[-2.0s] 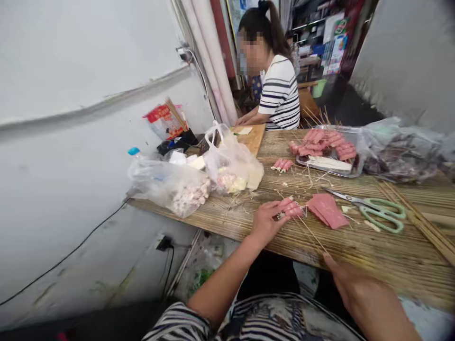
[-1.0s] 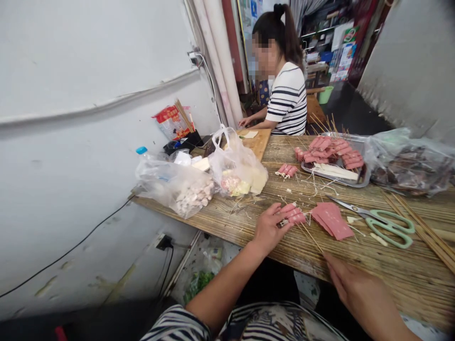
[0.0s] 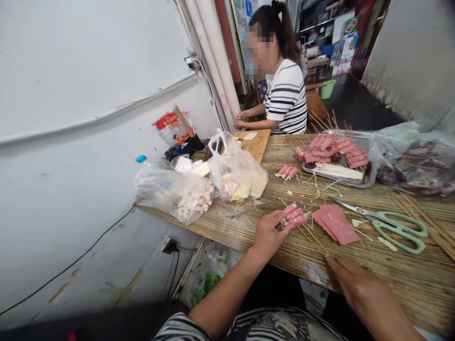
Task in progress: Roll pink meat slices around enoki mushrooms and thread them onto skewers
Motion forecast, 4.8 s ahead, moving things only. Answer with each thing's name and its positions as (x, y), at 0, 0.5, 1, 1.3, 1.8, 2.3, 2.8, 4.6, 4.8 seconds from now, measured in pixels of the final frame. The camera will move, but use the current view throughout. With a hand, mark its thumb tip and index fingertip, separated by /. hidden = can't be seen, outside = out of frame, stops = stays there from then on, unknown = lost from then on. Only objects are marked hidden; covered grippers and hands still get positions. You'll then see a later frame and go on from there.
left hand: (295, 225)/(293, 213) (296, 224)/(298, 212) (295, 223)/(297, 212) (294, 224)/(297, 212) (289, 220)/(288, 209) (286, 225)/(286, 211) (271, 219)/(268, 208) (273, 221)/(274, 212) (273, 222)/(275, 213)
right hand: (342, 272)/(324, 258) (343, 268)/(322, 257) (338, 259)/(319, 249) (331, 256)/(312, 245) (322, 248)/(312, 239) (334, 256)/(331, 259) (340, 251)/(344, 265) (354, 236)/(347, 240) (356, 235)/(348, 241)

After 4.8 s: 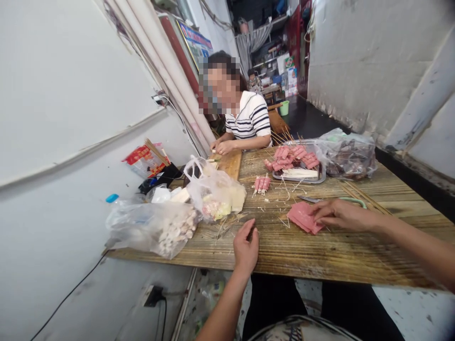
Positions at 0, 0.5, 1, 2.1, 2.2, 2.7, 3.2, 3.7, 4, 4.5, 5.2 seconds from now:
pink meat slice: (304, 215) (275, 194) (275, 227) stops
small bunch of enoki mushrooms: hidden hidden hidden (311, 165) (312, 164) (318, 160) (301, 177) (292, 186) (290, 189) (268, 207) (274, 227)
left hand: (255, 228)/(256, 219) (252, 227)/(250, 217) (253, 227)/(252, 218) (309, 167)/(311, 162) (311, 165)/(311, 161) (313, 163)/(316, 166) (312, 187)/(312, 186) (296, 194)/(297, 192) (291, 190)/(293, 190) (269, 205)/(274, 199) (274, 231)/(279, 229)
right hand: (318, 219)/(316, 227) (277, 197)/(275, 201) unknown

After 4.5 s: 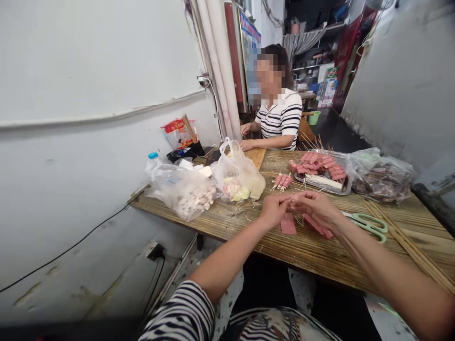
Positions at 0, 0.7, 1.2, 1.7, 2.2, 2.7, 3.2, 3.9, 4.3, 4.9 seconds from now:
small bunch of enoki mushrooms: (291, 201) (290, 222) (289, 224) (290, 226) (291, 225) (285, 228) hidden hidden hidden hidden
left hand: (292, 200)/(297, 195) (289, 225)/(294, 224) (289, 230)/(290, 229) (292, 235)/(290, 231) (291, 231)/(293, 229) (287, 229)/(290, 229) (288, 228)/(291, 229) (285, 231)/(287, 229) (287, 231)/(289, 230) (288, 227)/(285, 232)
right hand: (294, 197)/(295, 198) (296, 224)/(294, 230) (296, 233)/(289, 234) unknown

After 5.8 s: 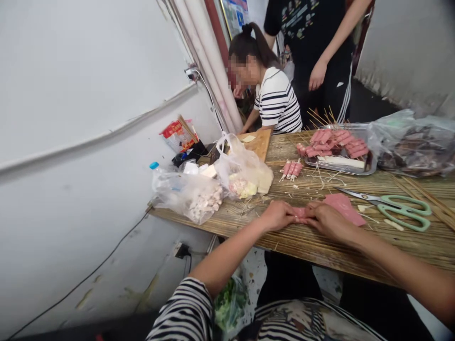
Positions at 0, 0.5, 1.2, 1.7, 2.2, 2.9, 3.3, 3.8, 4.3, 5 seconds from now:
left hand: (301, 222)/(301, 222) (301, 221)/(299, 221) (298, 218)/(298, 219) (305, 222)/(304, 220) (305, 219)/(303, 219) (304, 217)/(303, 218) (304, 217)/(302, 220) (303, 216)/(303, 216) (303, 212)/(305, 214) (302, 213)/(304, 211)
right hand: (297, 218)/(306, 226) (301, 219)/(309, 225) (301, 221)/(299, 222) (300, 217)/(302, 224) (306, 218)/(307, 225) (302, 213)/(307, 222) (302, 213)/(307, 221) (301, 211)/(307, 221) (301, 209)/(304, 216) (300, 210)/(302, 211)

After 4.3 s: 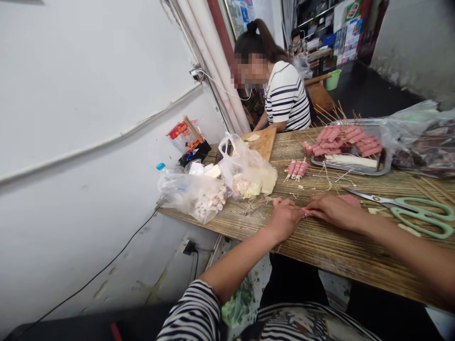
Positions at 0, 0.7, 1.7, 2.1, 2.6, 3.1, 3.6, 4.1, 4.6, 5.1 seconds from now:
pair of bamboo skewers: hidden hidden hidden hidden hidden hidden (364, 251) (334, 237) (332, 234) (330, 231)
left hand: (307, 214)/(309, 216) (306, 215)/(308, 213) (308, 209)/(307, 213) (308, 210)/(308, 210) (309, 210)/(317, 207) (311, 210)/(316, 208) (311, 208)/(314, 209) stops
right hand: (305, 211)/(309, 218) (305, 211)/(307, 213) (306, 209)/(308, 213) (304, 206)/(306, 212) outside unknown

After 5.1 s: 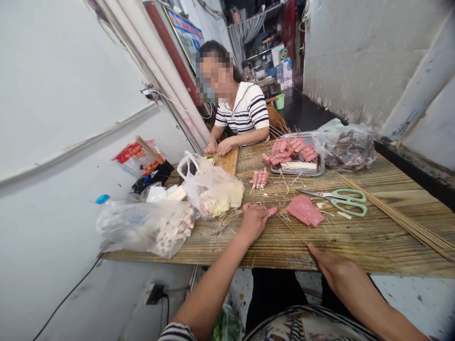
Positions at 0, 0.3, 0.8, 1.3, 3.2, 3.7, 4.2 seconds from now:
pair of bamboo skewers: (294, 230) (291, 228) (287, 224) (297, 229) stops
pink meat slice: hidden hidden hidden (302, 209) (270, 233) stops
left hand: (276, 211)/(277, 215) (276, 211)/(277, 215) (274, 211)/(277, 216) (274, 212)/(277, 209) (237, 225)/(242, 215) (267, 192)/(275, 183) (306, 163)/(306, 166)
right hand: (321, 258)/(307, 245) (318, 254)/(304, 242) (303, 238)/(290, 227) (324, 227)/(308, 218) unknown

